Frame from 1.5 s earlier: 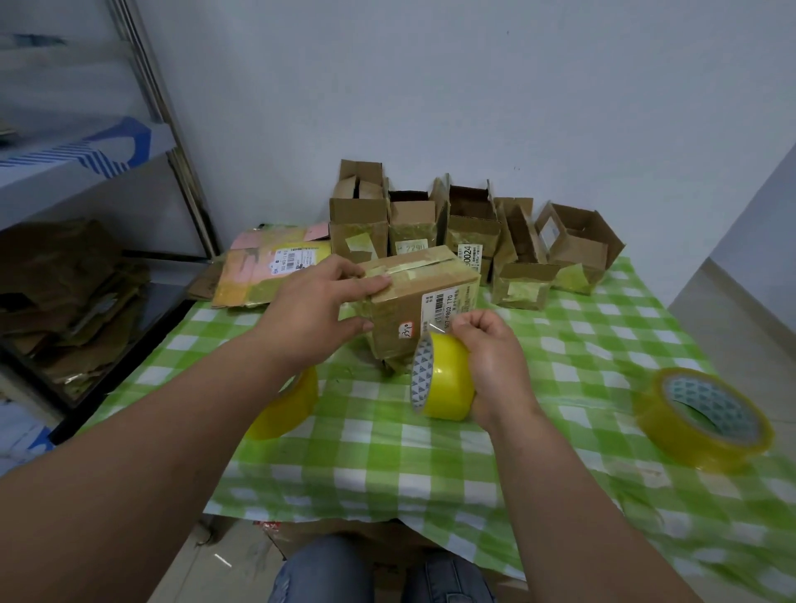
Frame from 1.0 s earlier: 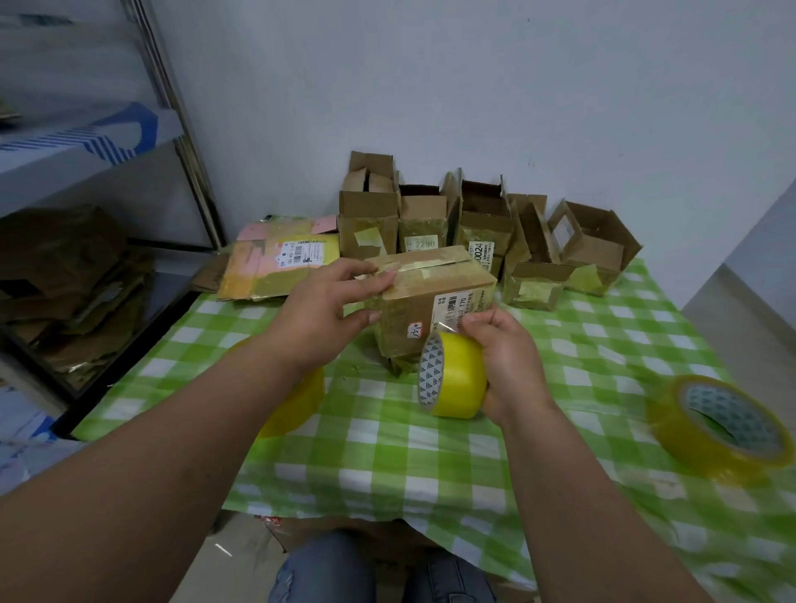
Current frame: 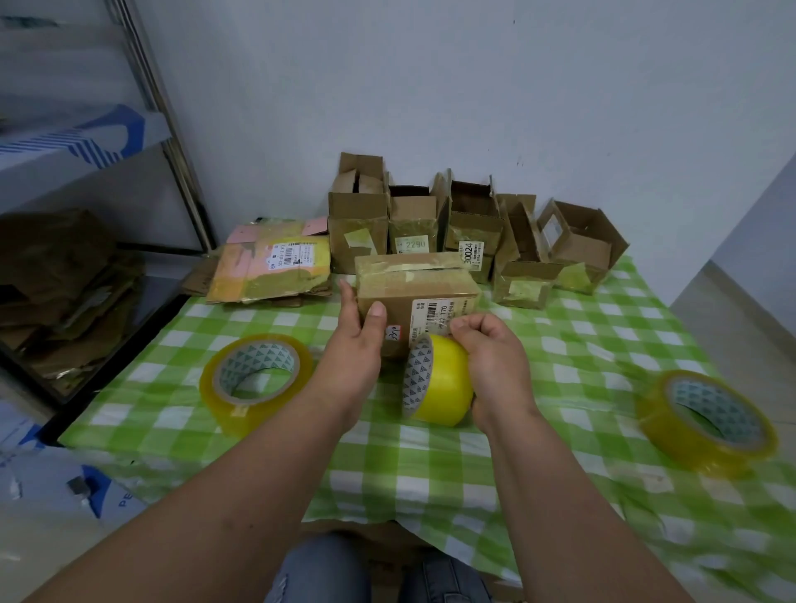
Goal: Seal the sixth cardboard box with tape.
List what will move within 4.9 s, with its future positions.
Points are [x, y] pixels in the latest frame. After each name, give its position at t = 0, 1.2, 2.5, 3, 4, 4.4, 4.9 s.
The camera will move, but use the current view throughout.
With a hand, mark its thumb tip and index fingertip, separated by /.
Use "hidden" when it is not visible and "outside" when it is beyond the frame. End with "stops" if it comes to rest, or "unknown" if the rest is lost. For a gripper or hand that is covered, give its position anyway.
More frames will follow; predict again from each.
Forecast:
thin yellow tape roll: [437, 379] [437, 402] [417, 378] [404, 406] [407, 386] [394, 384] [391, 417]
left hand: [376, 298]/[337, 274] [430, 342]/[428, 332] [390, 326]/[395, 329] [395, 321]/[384, 320] [406, 338]/[410, 349] [358, 349]/[373, 339] [368, 280]/[334, 256]
right hand: [448, 321]/[448, 331] [444, 335]/[439, 346] [424, 358]/[422, 346] [418, 371]/[414, 365] [412, 382]/[425, 355] [392, 409]/[394, 340] [449, 313]/[494, 268]

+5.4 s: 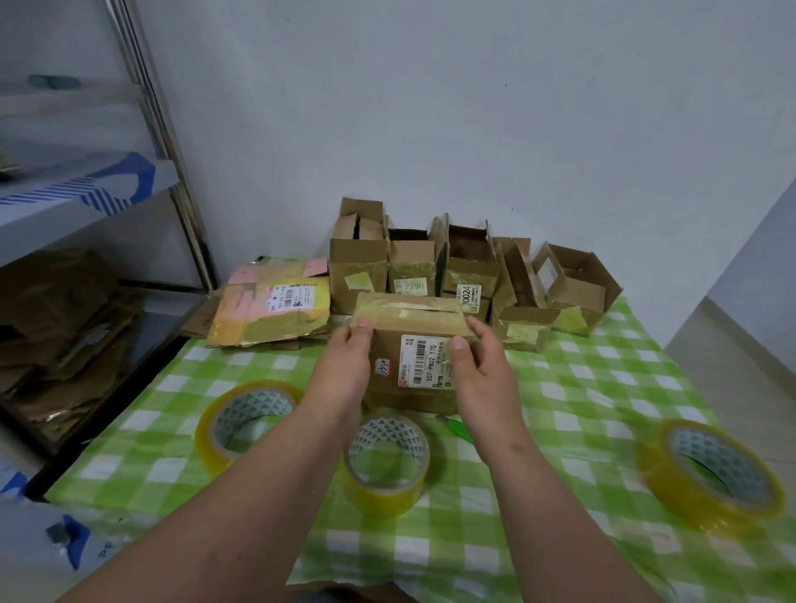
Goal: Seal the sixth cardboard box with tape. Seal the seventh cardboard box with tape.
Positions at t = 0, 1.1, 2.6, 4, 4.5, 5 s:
brown cardboard box with barcode label: [412, 351] [592, 268] [623, 297] [630, 288] stops
pink and yellow cardboard box: [270, 302] [270, 302] [270, 302] [270, 302] [264, 295] [186, 212]
left hand: [359, 315]/[362, 318] [530, 279]/[510, 228] [579, 292]/[583, 270] [245, 334]/[248, 305] [252, 335]/[259, 300] [155, 238]/[169, 251]
right hand: [454, 333]/[467, 308] [637, 307]/[650, 296] [630, 306]/[650, 295] [321, 340]/[325, 308] [311, 330]/[306, 301] [296, 328]/[307, 268]

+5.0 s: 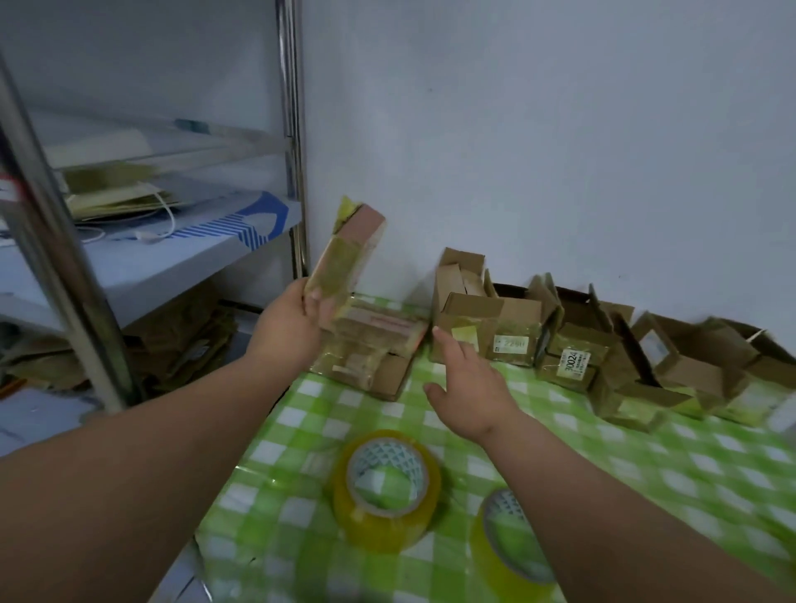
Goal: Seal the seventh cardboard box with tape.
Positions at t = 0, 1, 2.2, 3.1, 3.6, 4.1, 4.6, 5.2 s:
pink and yellow cardboard box: [342, 261] [509, 300] [548, 400] [552, 404] [553, 410] [558, 403] [548, 395] [535, 400]
left hand: [315, 284]/[320, 294] [397, 327]/[423, 324] [495, 321]/[492, 329] [515, 386]/[517, 348] [518, 397]/[513, 386] [517, 377]/[531, 367] [508, 349]/[505, 336] [493, 371]/[499, 308]
right hand: [422, 380]/[435, 321] [618, 375]/[626, 367] [609, 408]/[630, 361] [597, 407]/[591, 410] [587, 421]/[589, 396] [602, 428]/[592, 340] [594, 382]/[623, 335] [579, 393]/[595, 338]

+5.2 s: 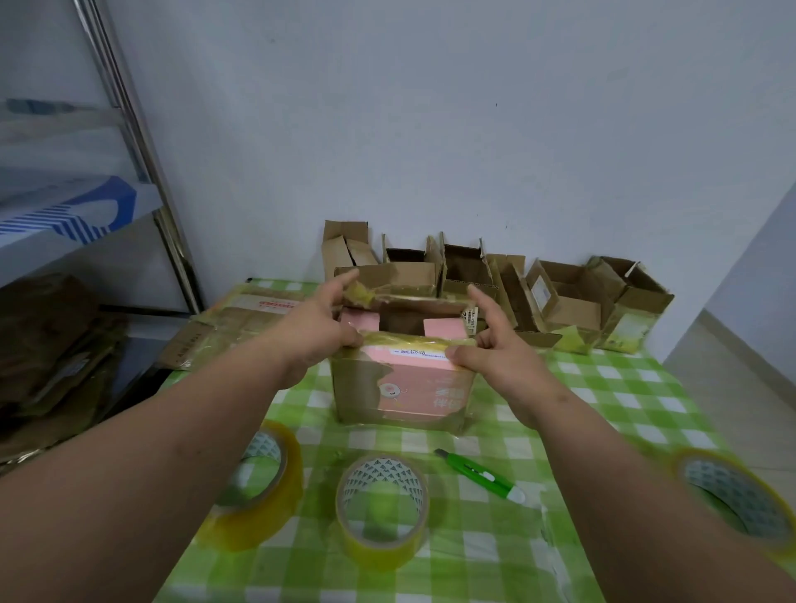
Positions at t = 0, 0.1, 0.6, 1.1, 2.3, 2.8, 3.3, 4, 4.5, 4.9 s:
pink and yellow cardboard box: [404, 363] [404, 367] [410, 372] [427, 404] [465, 434] [459, 433] [455, 429] [446, 435] stops
thick yellow tape roll: [734, 497] [734, 497] [734, 497] [734, 497] [784, 549] [702, 533] [605, 406] [494, 363] [505, 378] [492, 374]
left hand: [359, 340]/[363, 273] [359, 341]/[367, 302] [374, 336]/[373, 321] [387, 357]/[386, 345] [407, 382]/[402, 361] [403, 390]/[399, 371] [404, 375]/[410, 359] [464, 350]/[449, 343] [421, 345]/[414, 360] [408, 347]/[393, 365]
right hand: [444, 350]/[458, 291] [446, 349]/[447, 314] [450, 360]/[459, 316] [464, 386]/[477, 337] [667, 497]/[699, 468] [642, 481]/[625, 457] [617, 344]/[587, 314] [491, 337]/[472, 304] [495, 387]/[490, 386] [473, 381]/[483, 369]

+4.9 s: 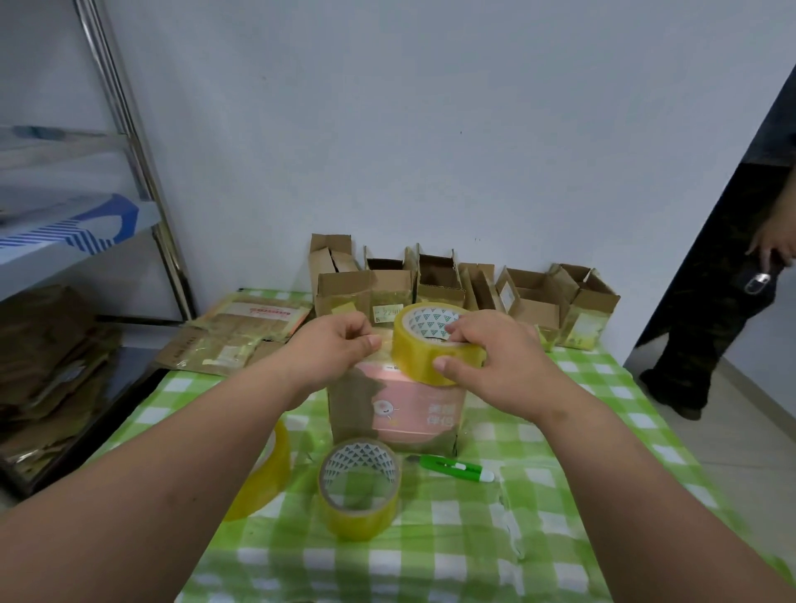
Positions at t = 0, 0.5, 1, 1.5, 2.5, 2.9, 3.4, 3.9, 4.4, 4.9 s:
pink and yellow cardboard box: [398, 395] [398, 395] [398, 395] [398, 395] [414, 392] stops
thick yellow tape roll: [437, 343] [425, 326] [429, 309] [435, 327] [504, 324] [552, 349] [544, 367] [537, 382] [531, 391] [530, 395]
left hand: [381, 337]/[368, 353] [357, 316]/[349, 335] [355, 315]/[354, 335] [358, 320]/[355, 334] [349, 326]/[346, 343] [346, 328]/[350, 344] [332, 332]/[345, 343] [320, 337]/[333, 343] [331, 365]/[331, 367] [340, 357]/[350, 370]
right hand: [433, 361]/[444, 354] [414, 325]/[452, 331] [429, 301]/[435, 301] [418, 326]/[428, 318] [484, 313]/[486, 308] [497, 316]/[519, 326] [499, 324]/[524, 329] [485, 350]/[512, 356] [481, 359]/[517, 361] [479, 365]/[499, 366]

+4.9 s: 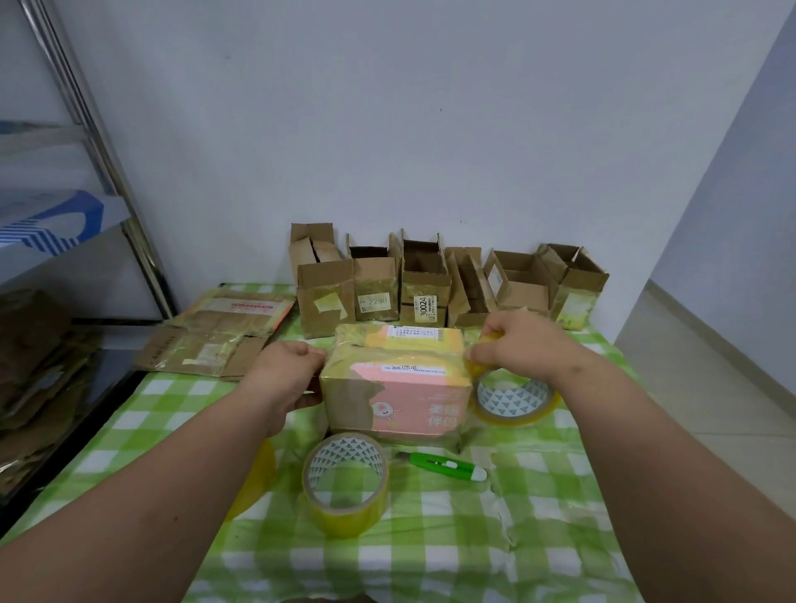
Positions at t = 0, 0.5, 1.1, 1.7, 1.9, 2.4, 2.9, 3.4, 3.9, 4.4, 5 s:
pink and yellow cardboard box: [396, 382] [388, 372] [399, 369] [397, 367] [399, 367] [380, 368] [370, 361] [364, 360] stops
thick yellow tape roll: [514, 383] [501, 382] [486, 411] [473, 424] [472, 422] [433, 432] [407, 466] [399, 469] [388, 451] [393, 450] [398, 456]
green utility knife: [443, 465] [443, 465] [443, 465] [443, 465] [443, 465] [443, 465] [443, 465] [443, 465] [443, 465] [443, 465] [450, 481]
left hand: [321, 351]/[332, 364] [344, 321]/[335, 339] [381, 319]/[351, 303] [421, 385]/[414, 326] [430, 395]/[418, 335] [381, 381]/[408, 343] [359, 371]/[378, 331] [381, 376]/[361, 340] [362, 364]/[368, 325] [365, 373]/[342, 396] [381, 400]/[371, 408]
right hand: [464, 352]/[485, 352] [482, 348]/[469, 340] [472, 369]/[472, 359] [487, 389]/[481, 399] [484, 375]/[473, 398] [437, 420]/[431, 408] [411, 460]/[400, 433] [408, 471]/[397, 448] [406, 473]/[393, 459] [425, 466]/[406, 453] [442, 481]/[445, 465]

